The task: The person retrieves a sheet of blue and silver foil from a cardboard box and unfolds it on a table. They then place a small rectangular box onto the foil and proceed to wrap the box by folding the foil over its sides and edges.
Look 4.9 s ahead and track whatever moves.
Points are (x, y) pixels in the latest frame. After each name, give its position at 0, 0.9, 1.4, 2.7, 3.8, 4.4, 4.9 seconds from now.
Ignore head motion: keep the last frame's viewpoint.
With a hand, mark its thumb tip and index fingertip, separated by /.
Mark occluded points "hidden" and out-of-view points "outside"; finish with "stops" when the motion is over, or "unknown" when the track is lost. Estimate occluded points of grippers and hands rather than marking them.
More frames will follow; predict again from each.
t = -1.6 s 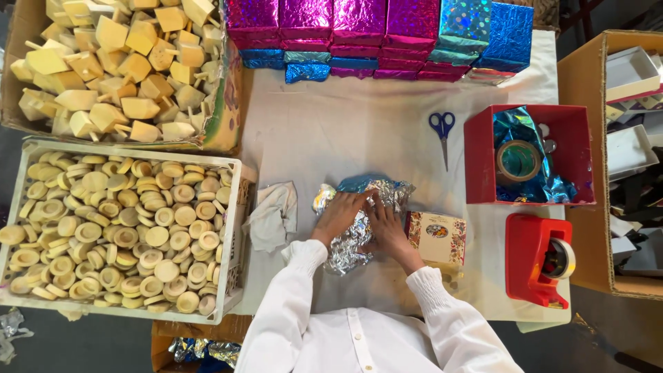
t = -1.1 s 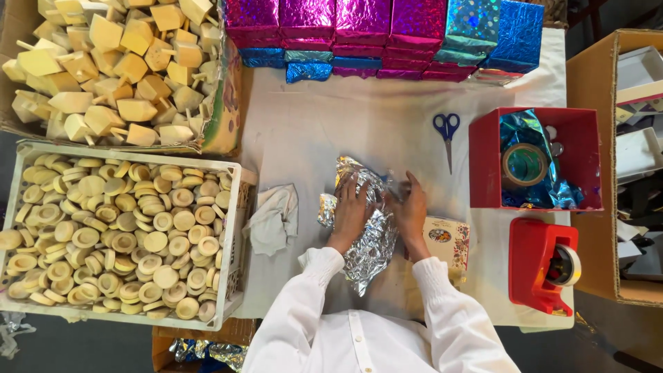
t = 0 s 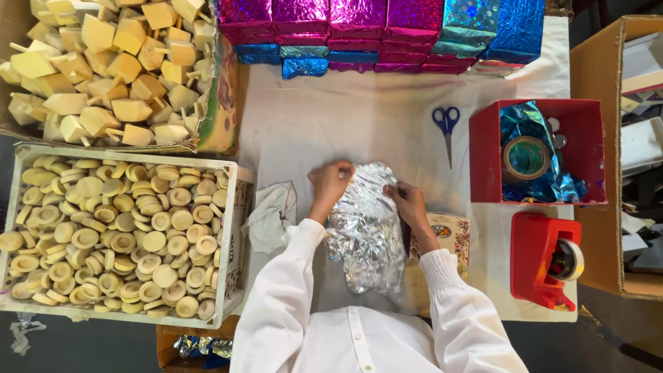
blue and silver foil sheet: (366, 228) (357, 217) (360, 215) (365, 210) stops
small cream patterned box: (441, 237) (441, 237) (432, 260) (375, 215) (375, 219) stops
left hand: (358, 172)/(354, 170) (362, 243)/(351, 202) (372, 240)/(353, 201) (343, 217)/(329, 203) (340, 217)/(321, 201) (349, 224)/(344, 210) (334, 214)/(335, 205)
right hand: (386, 189)/(387, 190) (427, 214)/(442, 192) (435, 264)/(449, 244) (390, 215)/(389, 213) (388, 220)/(407, 205) (393, 220)/(408, 210) (383, 241)/(391, 222)

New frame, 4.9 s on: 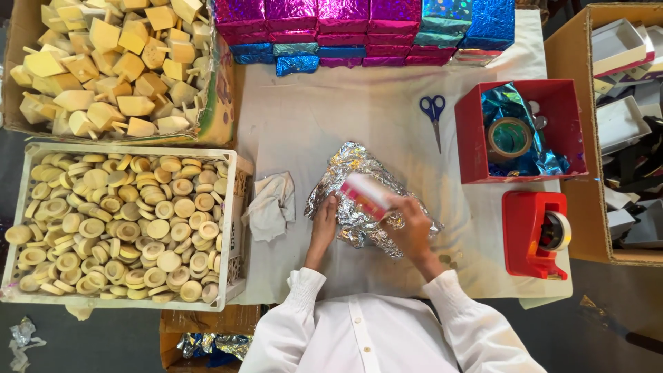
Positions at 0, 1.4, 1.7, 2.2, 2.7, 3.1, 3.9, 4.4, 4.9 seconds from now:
left hand: (333, 199)/(333, 192) (326, 200)/(332, 196) (321, 216)/(301, 214) (322, 214)/(302, 205) (323, 215)/(305, 203) (322, 216)/(305, 203) (333, 218)/(307, 194) (336, 223)/(335, 219) (330, 221)/(328, 216)
right hand: (380, 218)/(387, 197) (375, 242)/(375, 227) (345, 252)/(352, 233) (364, 259)/(356, 250) (370, 265)/(365, 258) (374, 261)/(371, 257) (349, 229)/(348, 212) (353, 229)/(353, 216) (358, 230)/(358, 224)

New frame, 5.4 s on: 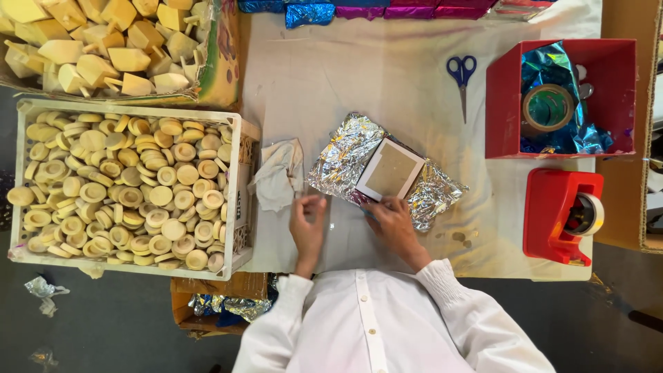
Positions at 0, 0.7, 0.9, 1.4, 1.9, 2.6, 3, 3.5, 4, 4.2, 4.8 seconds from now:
blue and silver foil sheet: (383, 172) (377, 171) (376, 173) (378, 174) (379, 178) (378, 177) (394, 182) (394, 180) (394, 184) (398, 184) (403, 183)
small cream patterned box: (391, 172) (386, 168) (385, 168) (385, 175) (384, 180) (384, 180) (382, 180) (394, 179) (391, 188) stops
left hand: (325, 201)/(317, 198) (359, 225)/(356, 209) (356, 222)/(352, 210) (364, 186)/(357, 172) (342, 194)/(330, 185) (332, 167)/(309, 146) (345, 172)/(339, 171) (381, 202)/(381, 195) (387, 247)/(394, 237) (368, 236)/(356, 209) (385, 202)/(391, 178)
right hand: (370, 218)/(368, 207) (397, 224)/(399, 210) (401, 226)/(404, 207) (399, 206)/(410, 185) (428, 186)/(435, 176) (424, 170)/(429, 158) (386, 202)/(386, 186) (390, 201)/(396, 178) (391, 200)/(386, 174) (388, 202)/(388, 174) (404, 199)/(417, 174)

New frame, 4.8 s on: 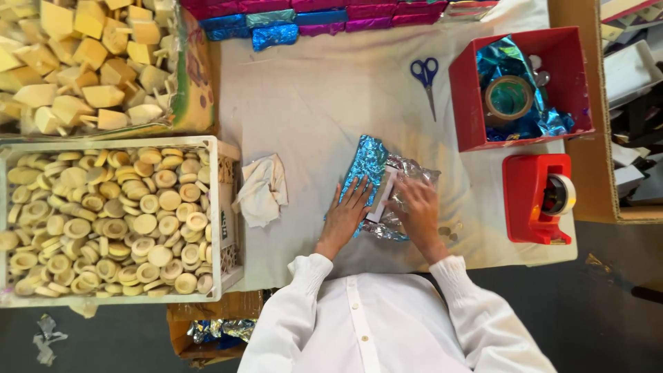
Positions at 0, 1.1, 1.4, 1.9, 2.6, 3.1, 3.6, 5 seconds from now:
blue and silver foil sheet: (383, 188) (371, 188) (370, 186) (365, 185) (366, 180) (370, 179) stops
left hand: (368, 208)/(371, 184) (366, 207)/(370, 183) (366, 209)/(366, 182) (370, 222)/(347, 202) (361, 209)/(362, 183) (364, 193)/(362, 176) (357, 192)/(363, 180) (375, 209)/(373, 181)
right hand: (385, 203)/(395, 178) (378, 189)/(383, 186) (370, 196)/(372, 183) (359, 199)/(366, 182) (374, 202)/(375, 179) (383, 200)/(378, 187) (374, 210)/(372, 190) (390, 201)/(385, 192)

